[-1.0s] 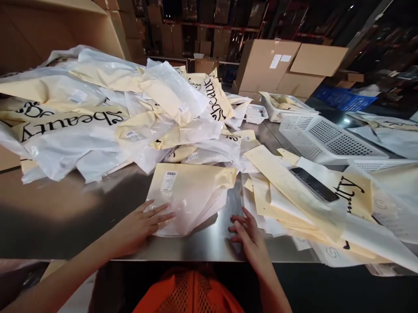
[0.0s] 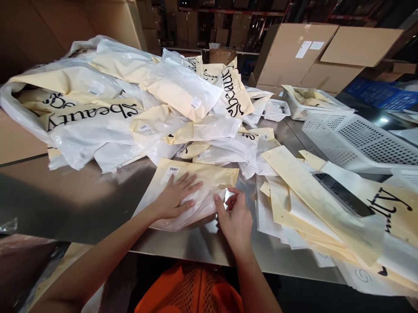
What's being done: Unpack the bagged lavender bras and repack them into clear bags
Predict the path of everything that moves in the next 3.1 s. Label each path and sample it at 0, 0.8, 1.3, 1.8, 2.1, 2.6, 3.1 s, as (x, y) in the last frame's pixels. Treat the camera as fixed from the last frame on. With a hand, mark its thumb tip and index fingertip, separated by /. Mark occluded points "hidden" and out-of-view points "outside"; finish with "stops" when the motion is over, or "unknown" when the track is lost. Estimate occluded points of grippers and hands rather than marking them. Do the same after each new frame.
cream and white Sbeauty bag: (186, 194) (196, 206) (209, 210) (203, 208) (197, 215) (197, 216) (187, 206)
left hand: (195, 202)/(202, 183) (235, 176)/(233, 174) (250, 174)/(247, 174) (235, 247)/(231, 268) (131, 236)/(128, 253) (175, 256)/(170, 247) (187, 252)/(171, 215)
right hand: (215, 193)/(226, 191) (236, 229)/(235, 246) (250, 242)/(239, 260) (247, 251)/(255, 270) (254, 243)/(266, 266) (250, 246)/(254, 268) (212, 235)/(208, 225)

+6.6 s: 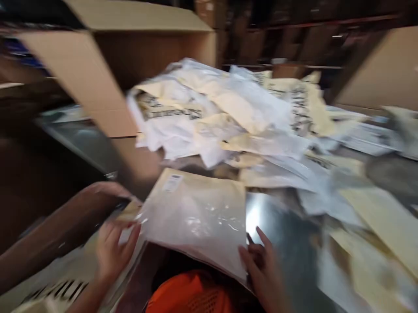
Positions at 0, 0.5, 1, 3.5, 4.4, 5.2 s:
cream and white Sbeauty bag: (198, 219) hidden hidden (199, 218) (189, 210) (175, 199)
left hand: (133, 231)/(136, 225) (109, 176)/(108, 179) (139, 168)/(140, 167) (123, 241)/(123, 229) (185, 222)/(190, 210) (124, 186)/(136, 183)

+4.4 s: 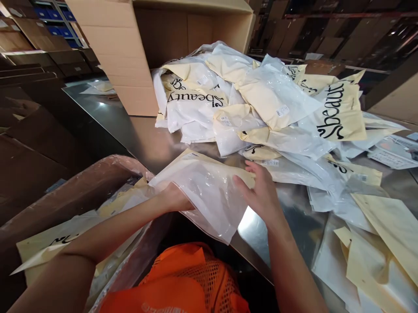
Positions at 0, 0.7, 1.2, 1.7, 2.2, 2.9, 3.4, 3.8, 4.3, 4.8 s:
cream and white Sbeauty bag: (206, 190) (199, 176) (224, 149) (255, 158) (299, 165) (247, 194) (77, 144) (121, 138) (147, 134) (154, 134)
frosted pouch with orange and green print: hidden (170, 165) (160, 128) (134, 113) (172, 141) (169, 155) (169, 155) (161, 153) (168, 158) (197, 159)
left hand: (200, 199)/(205, 190) (157, 156)/(166, 156) (137, 103)/(138, 116) (96, 86)/(101, 97) (169, 146)/(168, 145) (185, 204)/(189, 212) (12, 137)/outside unknown
right hand: (235, 176)/(244, 163) (224, 159)/(226, 170) (249, 175)/(250, 177) (273, 176)/(275, 178) (294, 179)/(299, 179) (295, 179)/(296, 175) (257, 176)/(260, 170) (177, 170)/(173, 173) (200, 170)/(202, 171) (237, 165)/(235, 171)

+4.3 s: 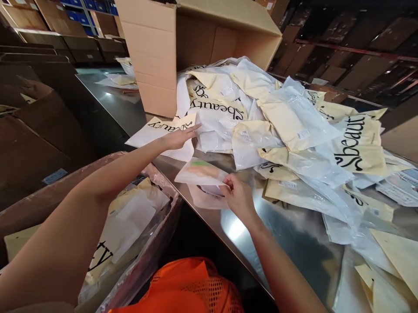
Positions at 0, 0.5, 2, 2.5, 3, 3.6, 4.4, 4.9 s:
frosted pouch with orange and green print: (202, 174) (250, 187) (159, 171) (111, 238) (126, 264) (126, 264) (126, 264) hidden
lavender bra: hidden hidden (297, 213) (293, 223) (287, 234) (268, 247) (287, 251) (293, 258)
left hand: (180, 139)/(196, 137) (204, 163)/(206, 162) (137, 176)/(134, 173) (144, 248)/(143, 229) (194, 296)/(199, 275) (237, 259)/(241, 241) (261, 241)/(257, 236) unknown
right hand: (222, 185)/(223, 187) (274, 191)/(272, 197) (337, 220)/(323, 215) unknown

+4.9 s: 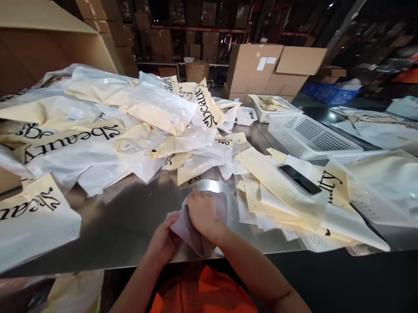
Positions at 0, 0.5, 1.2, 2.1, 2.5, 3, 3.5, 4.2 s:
lavender bra: (198, 222) (183, 206) (182, 212) (179, 212) (177, 212) (181, 209) stops
right hand: (198, 201)/(191, 199) (231, 200)/(232, 191) (207, 225)/(197, 219) (234, 210)/(229, 209) (210, 169)/(210, 157) (210, 210)/(207, 206) (193, 227)/(189, 225) (192, 228)/(189, 228)

